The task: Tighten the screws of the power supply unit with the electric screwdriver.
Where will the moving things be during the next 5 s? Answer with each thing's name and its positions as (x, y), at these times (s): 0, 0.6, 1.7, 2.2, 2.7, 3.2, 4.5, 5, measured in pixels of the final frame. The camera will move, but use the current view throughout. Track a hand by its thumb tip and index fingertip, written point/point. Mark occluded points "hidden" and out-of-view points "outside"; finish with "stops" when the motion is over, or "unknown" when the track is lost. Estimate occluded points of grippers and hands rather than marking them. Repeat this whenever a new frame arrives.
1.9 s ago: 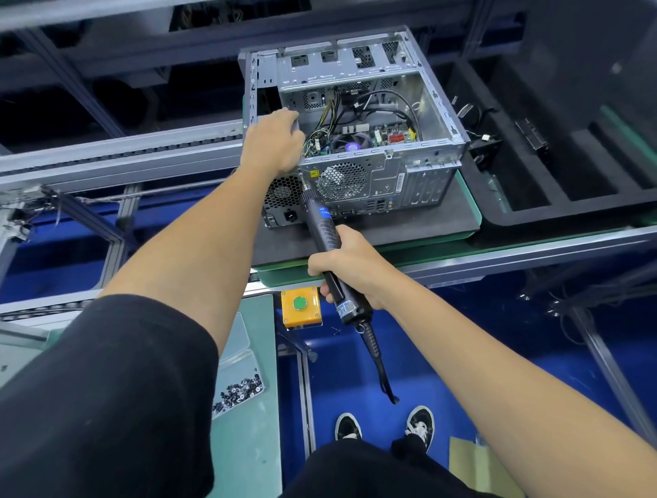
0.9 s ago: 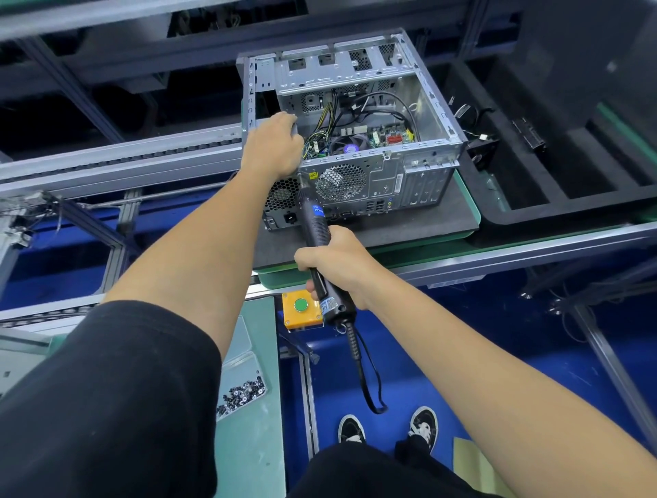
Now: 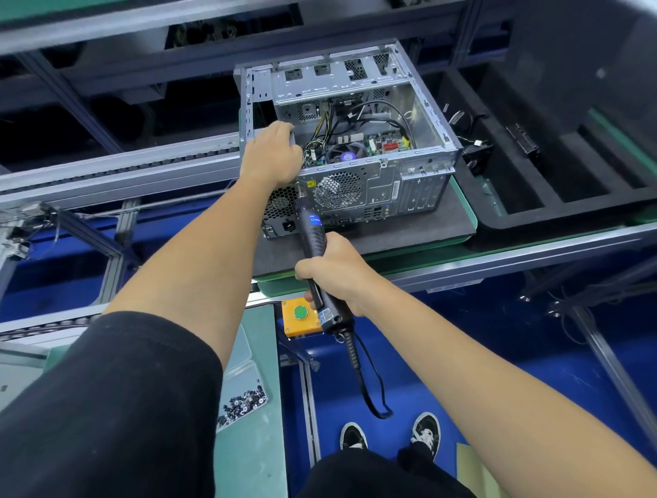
black electric screwdriver: (318, 261) (317, 262) (315, 261) (324, 260) (354, 199) (356, 199) (334, 249) (510, 169)
left hand: (290, 142)/(289, 123) (302, 143)/(286, 115) (301, 141)/(288, 121) (296, 135)/(288, 117) (301, 189)/(297, 154) (303, 183)/(298, 158) (303, 157)/(300, 168) (499, 54)/(487, 83)
right hand: (298, 272)/(309, 254) (289, 273)/(307, 256) (290, 269)/(308, 251) (300, 264)/(315, 252) (328, 204)/(340, 195) (330, 201)/(342, 192) (307, 248)/(320, 240) (486, 170)/(487, 142)

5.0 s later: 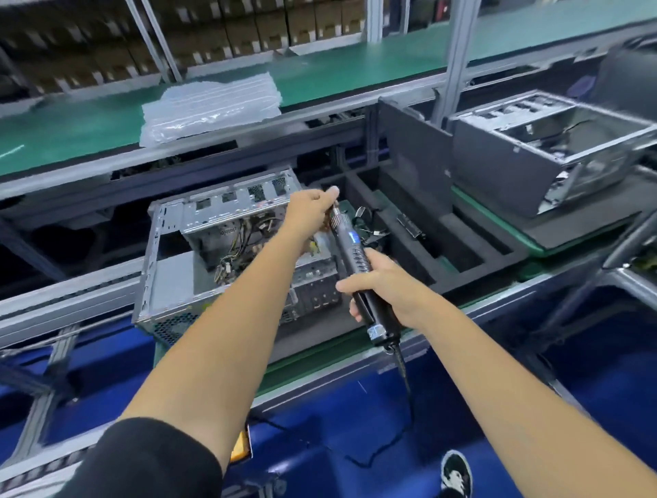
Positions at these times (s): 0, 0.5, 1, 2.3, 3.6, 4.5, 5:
black electric screwdriver: (360, 275) (439, 249) (427, 245) (417, 225) (223, 403) (196, 434) (196, 431)
left hand: (335, 188)/(331, 210) (397, 241)/(403, 247) (401, 270)/(403, 274) (383, 169)/(389, 169) (185, 321)/(183, 326) (179, 365)/(182, 363) (177, 366)/(182, 363)
right hand: (334, 283)/(344, 252) (430, 252)/(423, 239) (418, 252)/(418, 245) (404, 237)/(408, 226) (203, 424)/(210, 398) (165, 457)/(186, 429) (177, 458)/(190, 431)

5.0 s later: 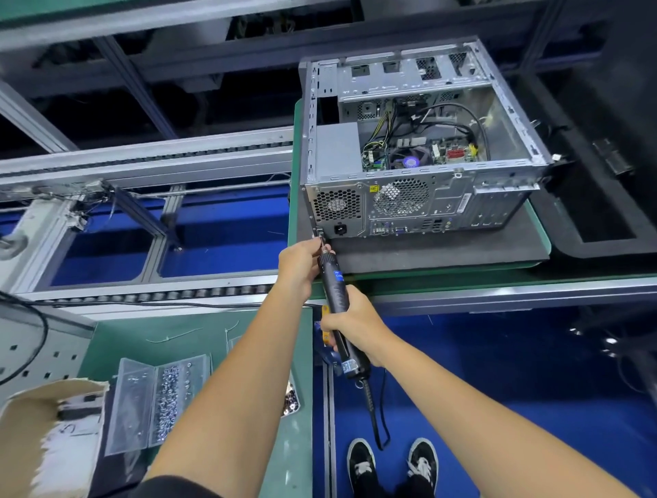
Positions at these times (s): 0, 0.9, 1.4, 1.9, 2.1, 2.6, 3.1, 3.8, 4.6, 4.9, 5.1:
black electric screwdriver: (340, 308) (338, 301) (336, 303) (340, 301) (338, 300) (336, 301) (341, 302) (411, 289) outside outside (638, 173)
left hand: (320, 242)/(324, 242) (317, 236)/(319, 238) (315, 238)/(320, 236) (314, 239)/(321, 235) (314, 239)/(320, 235) (315, 237)/(320, 237) (320, 234)/(323, 238) (378, 218)/(387, 232) (613, 173)/(632, 176) (574, 185)/(579, 191) (576, 201)/(570, 203)
right hand: (324, 325)/(332, 306) (322, 317)/(329, 299) (320, 317)/(328, 298) (324, 316)/(331, 300) (323, 315)/(330, 298) (320, 314)/(328, 297) (320, 312)/(332, 295) (392, 301)/(395, 281) outside (646, 180)/(642, 156) (628, 174)/(624, 169)

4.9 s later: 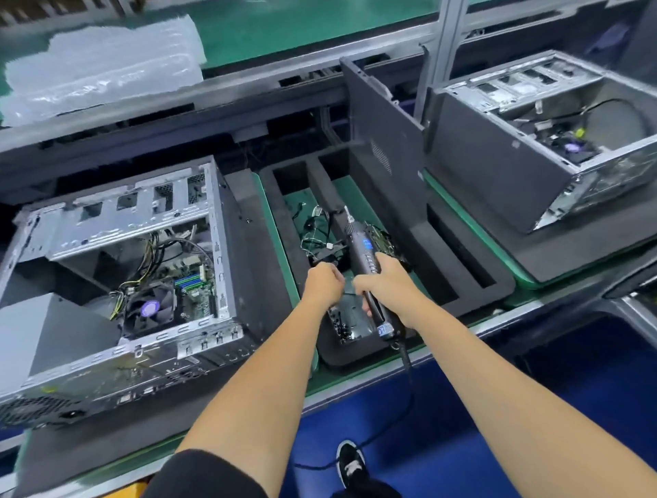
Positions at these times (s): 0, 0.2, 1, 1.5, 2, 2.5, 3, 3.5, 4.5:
black electric screwdriver: (372, 277) (369, 268) (366, 254) (376, 254) (301, 268) (90, 395) outside outside outside
left hand: (334, 281)/(342, 285) (351, 289)/(351, 288) (333, 193)/(334, 196) (334, 181)/(334, 186) (264, 180)/(260, 185) (54, 276)/(55, 297) outside/(4, 395) (86, 443)/(98, 453) (89, 428)/(99, 424)
right hand: (356, 290)/(356, 260) (355, 275)/(363, 262) (355, 262)/(355, 246) (366, 269)/(357, 255) (283, 285)/(292, 264) (42, 418)/(79, 372) outside outside outside

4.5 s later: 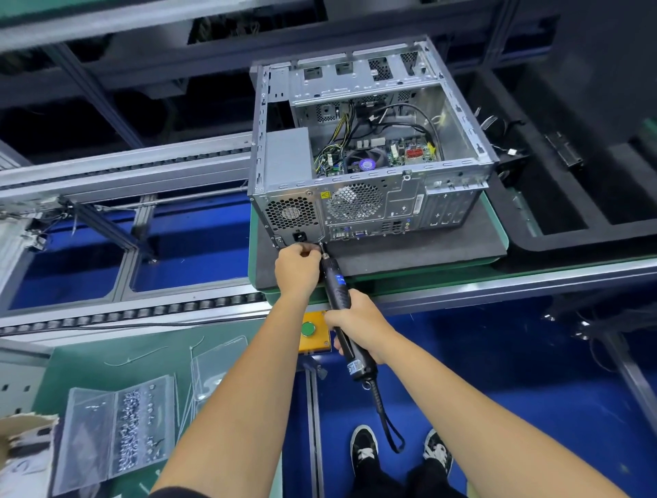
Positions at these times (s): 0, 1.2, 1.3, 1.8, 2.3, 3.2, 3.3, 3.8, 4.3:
black electric screwdriver: (342, 313) (339, 313) (339, 312) (343, 323) (377, 257) (555, 95) (569, 92) (619, 99) (628, 111)
black square fan module: (510, 167) (510, 167) (510, 167) (510, 167) (510, 167) (513, 166) (513, 165) (514, 164) (532, 176)
left hand: (314, 248)/(320, 248) (314, 247)/(319, 247) (314, 248)/(319, 247) (315, 246)/(321, 246) (338, 139)/(356, 170) outside/(534, 8) outside/(537, 27) (557, 126)/(567, 127) (566, 138)/(563, 144)
right hand: (325, 324)/(333, 309) (320, 328)/(330, 307) (318, 328)/(331, 306) (326, 332)/(334, 319) (344, 268)/(357, 256) (524, 107)/(533, 92) (540, 102)/(552, 90) (597, 106)/(606, 92) (610, 116)/(617, 107)

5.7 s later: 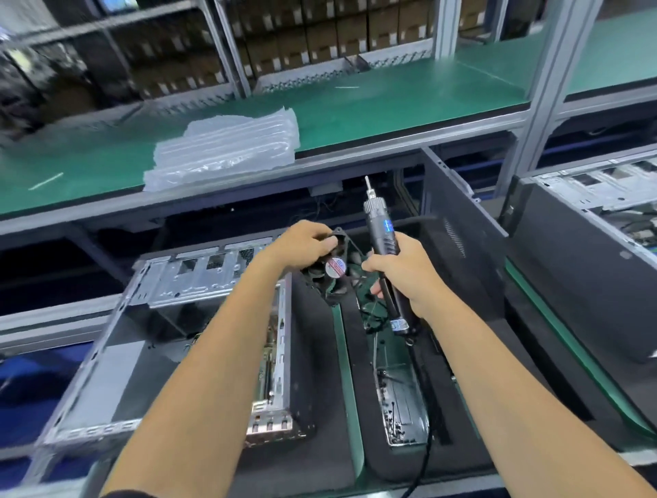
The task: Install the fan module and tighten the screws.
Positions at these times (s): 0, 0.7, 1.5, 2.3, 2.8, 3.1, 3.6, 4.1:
black electric screwdriver: (389, 262) (205, 311) (222, 343) (241, 348) (237, 357) (235, 357) (233, 360) (231, 363)
black square fan module: (335, 268) (127, 323) (155, 329) (160, 400) (159, 407) (161, 407) (159, 406) (176, 397)
left hand: (333, 238)/(327, 251) (161, 278)/(139, 304) (157, 308)/(152, 315) (176, 393)/(181, 381) (178, 408)/(167, 415) (171, 413)/(161, 418) (180, 397)/(166, 407) (197, 374)/(193, 385)
right hand: (363, 264)/(372, 253) (167, 309)/(189, 302) (188, 334)/(205, 331) (211, 351)/(228, 342) (209, 358)/(218, 354) (208, 360)/(217, 355) (205, 363)/(213, 360) (204, 367)/(215, 362)

